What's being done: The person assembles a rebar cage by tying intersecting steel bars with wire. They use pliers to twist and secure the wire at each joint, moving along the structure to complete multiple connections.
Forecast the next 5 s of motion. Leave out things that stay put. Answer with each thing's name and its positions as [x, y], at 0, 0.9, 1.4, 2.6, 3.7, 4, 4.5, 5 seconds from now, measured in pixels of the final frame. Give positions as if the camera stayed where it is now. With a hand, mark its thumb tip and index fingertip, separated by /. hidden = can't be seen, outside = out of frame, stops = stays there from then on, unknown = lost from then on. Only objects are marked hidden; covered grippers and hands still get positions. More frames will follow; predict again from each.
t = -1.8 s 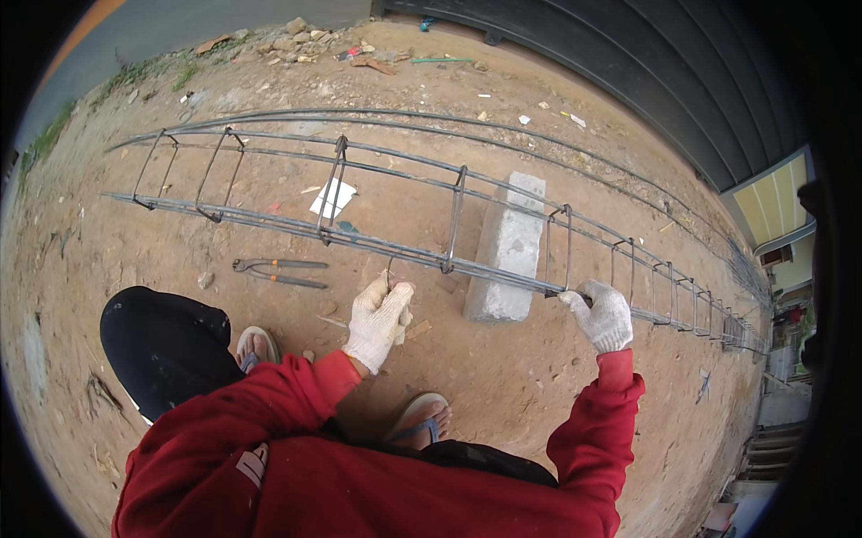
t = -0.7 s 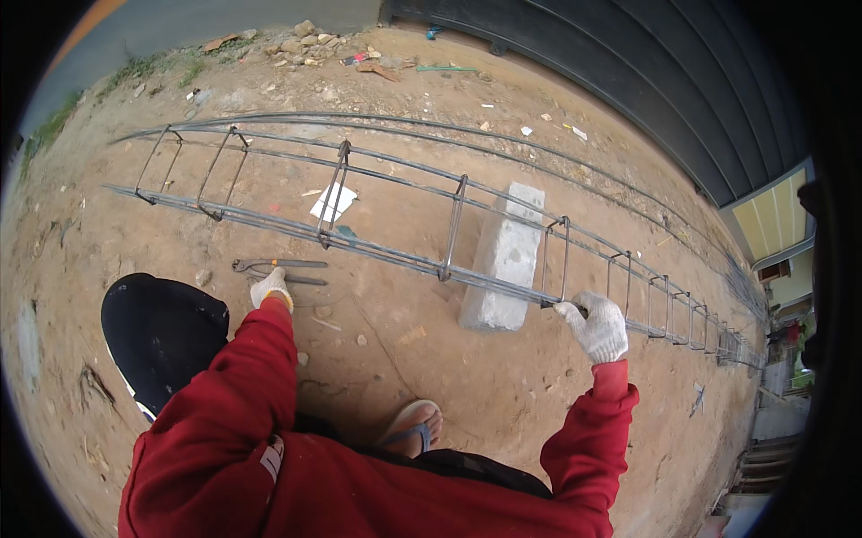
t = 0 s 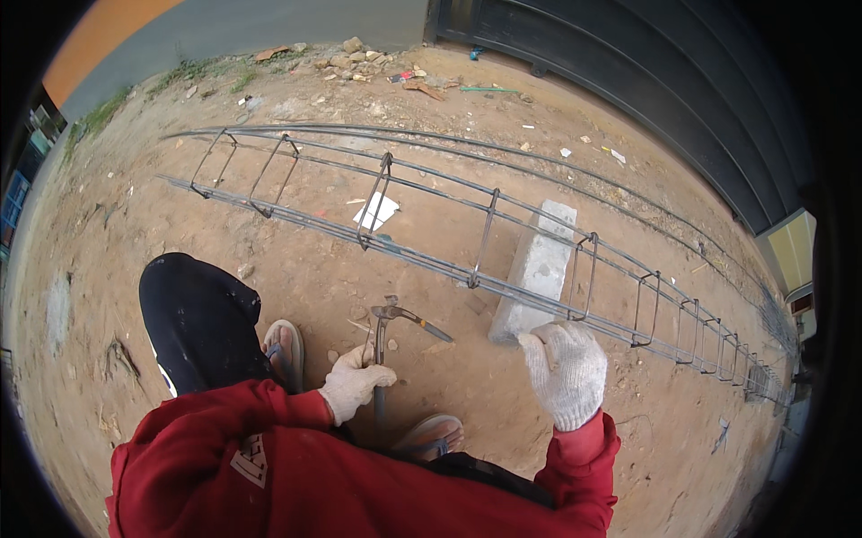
pliers with orange-banded handles: [393, 334] [420, 322] [450, 300] [428, 327] [416, 316] stops
thin tie wire: hidden hidden hidden [424, 418] [515, 384] [531, 369] [541, 350] [548, 349]
left hand: [390, 371]/[377, 366] [405, 327]/[416, 323] [384, 329]/[397, 340] [426, 426]/[435, 427] [536, 363]/[540, 355] [555, 333]/[557, 327] [569, 320]/[569, 318] [570, 324]/[569, 327]
right hand: [520, 352]/[537, 331] [428, 362]/[436, 362] [429, 351]/[440, 353] [443, 367]/[457, 363] [580, 318]/[593, 322] [580, 318]/[594, 321] [590, 311]/[598, 317] [584, 282]/[585, 271]

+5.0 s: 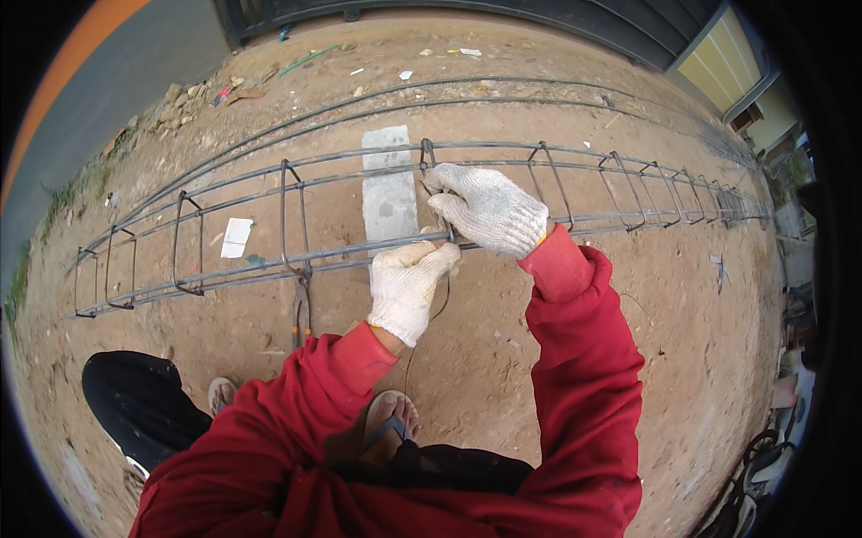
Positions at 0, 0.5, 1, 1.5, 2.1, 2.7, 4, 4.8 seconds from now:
thin tie wire: [447, 289] [444, 233] [444, 230] [446, 260] [457, 253] [490, 248] [447, 234] [445, 291]
left hand: [450, 254]/[454, 256] [457, 258]/[446, 268] [457, 258]/[444, 271] [446, 262]/[444, 265] [458, 261]/[451, 265] [434, 248]/[435, 266] [462, 262]/[456, 273] [431, 289]/[450, 291]
right hand: [434, 200]/[435, 186] [455, 215]/[464, 211] [458, 216]/[463, 211] [476, 293]/[461, 281] [493, 275]/[481, 264] [475, 280]/[479, 250] [465, 224]/[456, 207] [473, 269]/[474, 247]

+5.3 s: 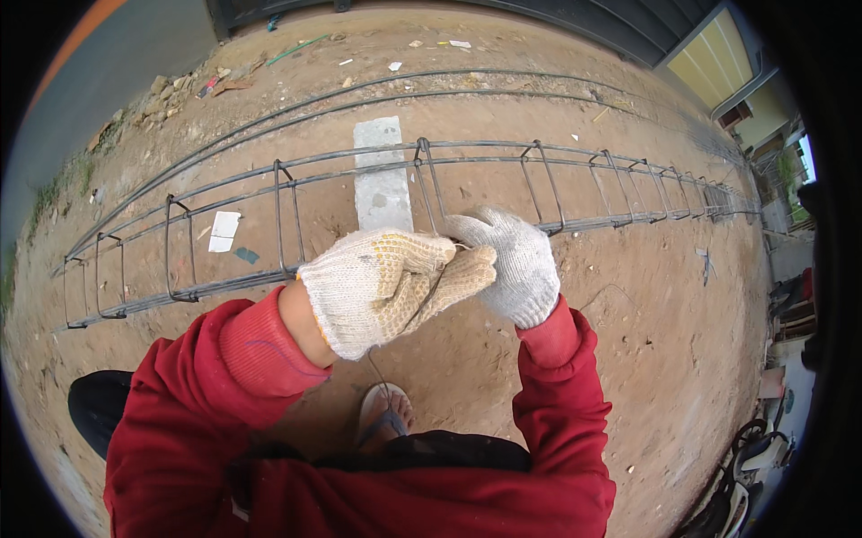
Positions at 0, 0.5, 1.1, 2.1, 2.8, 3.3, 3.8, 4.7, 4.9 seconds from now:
pliers with orange-banded handles: [296, 311] [296, 311] [296, 311] [296, 311] [296, 311] [299, 313] [484, 359] [541, 271] [512, 269]
thin tie wire: [420, 307] [583, 200] [585, 190] [607, 235] [525, 333] [525, 333] [525, 333] [521, 311] [533, 312]
left hand: [420, 243]/[465, 248] [409, 264]/[410, 242] [444, 253]/[447, 241] [430, 246]/[427, 235] [335, 345]/[311, 333] [315, 332]/[304, 326] [513, 363]/[522, 348] [610, 282]/[638, 263] [599, 277]/[629, 268]
right hand: [458, 260]/[450, 232] [492, 173]/[480, 171] [500, 146]/[481, 149] [509, 197]/[496, 205] [450, 327]/[462, 302] [448, 394]/[453, 378] [501, 393]/[499, 383] [637, 306]/[608, 268] [609, 299]/[582, 265]

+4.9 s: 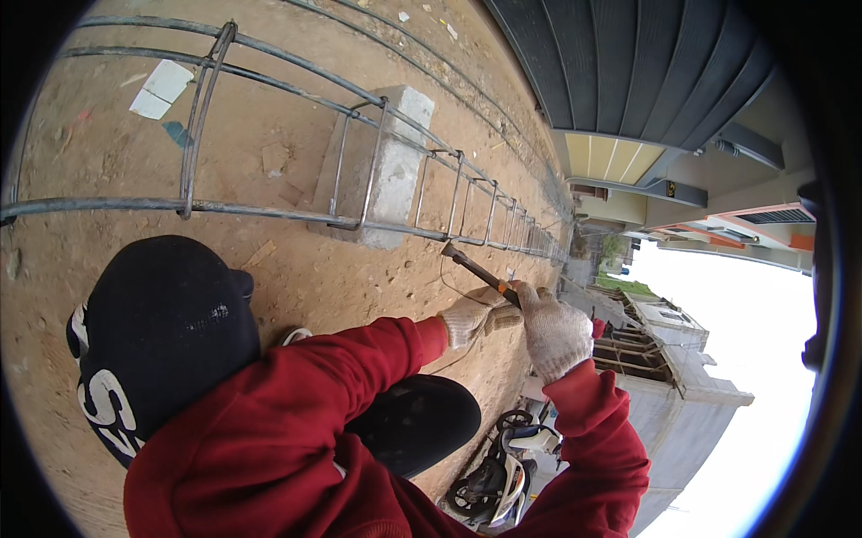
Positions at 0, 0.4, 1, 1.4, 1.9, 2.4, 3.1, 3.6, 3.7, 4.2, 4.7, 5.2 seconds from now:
pliers with orange-banded handles: [490, 278] [491, 279] [483, 272] [490, 272] [493, 271] [491, 281] [500, 278] [503, 271] [507, 265] [509, 266] [497, 279] [504, 287]
thin tie wire: [469, 299] [473, 304] [471, 301] [473, 300] [475, 300] [475, 307] [485, 287] [499, 256] hidden hidden hidden [507, 336]
left hand: [501, 288]/[516, 288] [501, 291]/[516, 298] [501, 285]/[515, 295] [506, 286]/[522, 293] [508, 286]/[522, 297] [468, 288]/[476, 278] [496, 248]/[498, 235] [535, 282]/[543, 289] [562, 271]/[569, 284] [501, 232]/[507, 235] [492, 243]/[499, 252] [492, 242]/[495, 255]
right hand: [535, 314]/[526, 292] [533, 315]/[529, 299] [523, 310]/[523, 284] [530, 306]/[529, 291] [523, 309]/[525, 285] [509, 339]/[517, 336] [543, 313]/[545, 295] [534, 325]/[546, 318] [540, 317]/[549, 301] [542, 327]/[548, 319] [534, 335]/[534, 328] [517, 341]/[523, 330]

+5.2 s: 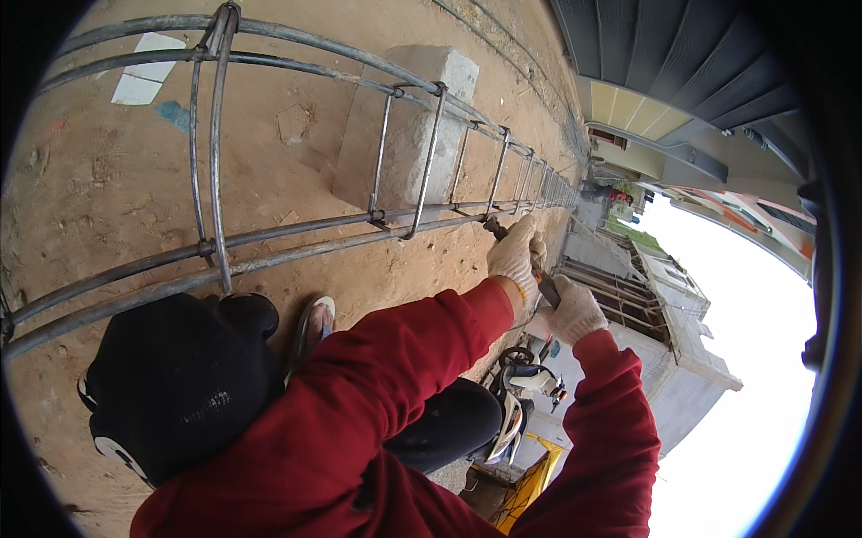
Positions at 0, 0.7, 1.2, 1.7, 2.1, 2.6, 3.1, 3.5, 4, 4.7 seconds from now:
pliers with orange-banded handles: [536, 273] [424, 273] [392, 257] [379, 253] [369, 257] stops
thin tie wire: [531, 312] [368, 281] [395, 235] [386, 207] [379, 222] [378, 203] [437, 269] [436, 264] [411, 285] [363, 296]
left hand: [525, 217]/[526, 230] [399, 253]/[400, 271] [393, 288]/[374, 276] [373, 274]/[352, 259] [376, 236]/[358, 221] [381, 262]/[386, 235] [436, 279]/[434, 268] [433, 303]/[434, 283] [397, 296]/[395, 295] [351, 305]/[345, 297]
right hand: [539, 319]/[546, 307] [413, 292]/[428, 289] [395, 249]/[377, 246] [369, 224]/[383, 225] [390, 245]/[395, 243] [436, 183]/[431, 177] [454, 289]/[460, 277] [458, 288]/[476, 275] [441, 302]/[451, 285] [378, 306]/[369, 300]

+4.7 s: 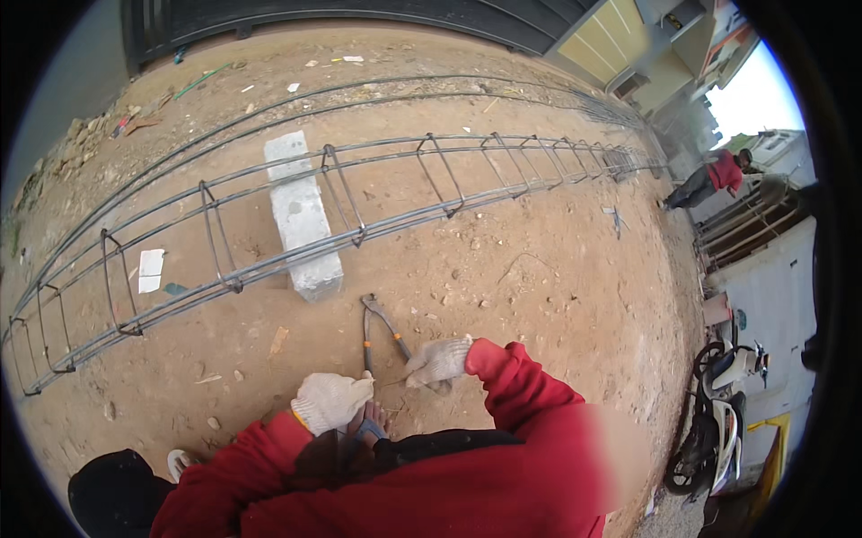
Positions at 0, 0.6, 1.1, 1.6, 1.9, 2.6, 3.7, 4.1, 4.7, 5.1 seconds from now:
thin tie wire: [388, 382] [355, 345] [365, 357] [362, 355] [270, 342] [261, 371] [261, 345] [269, 356] [250, 289] [261, 292]
left hand: [367, 394]/[366, 389] [334, 352]/[326, 353] [329, 358]/[320, 351] [345, 379]/[344, 350] [265, 388]/[272, 382] [244, 360]/[242, 350] [221, 287]/[224, 275] [250, 284]/[260, 280] [256, 278]/[254, 284] [260, 277]/[257, 282]
right hand: [409, 387]/[411, 387] [392, 350]/[388, 336] [402, 368]/[396, 360] [386, 360]/[384, 350] [215, 448]/[142, 410] [247, 289]/[230, 269] [216, 245]/[218, 210] [219, 242]/[229, 229] [238, 290]/[231, 277] [293, 318]/[262, 310]

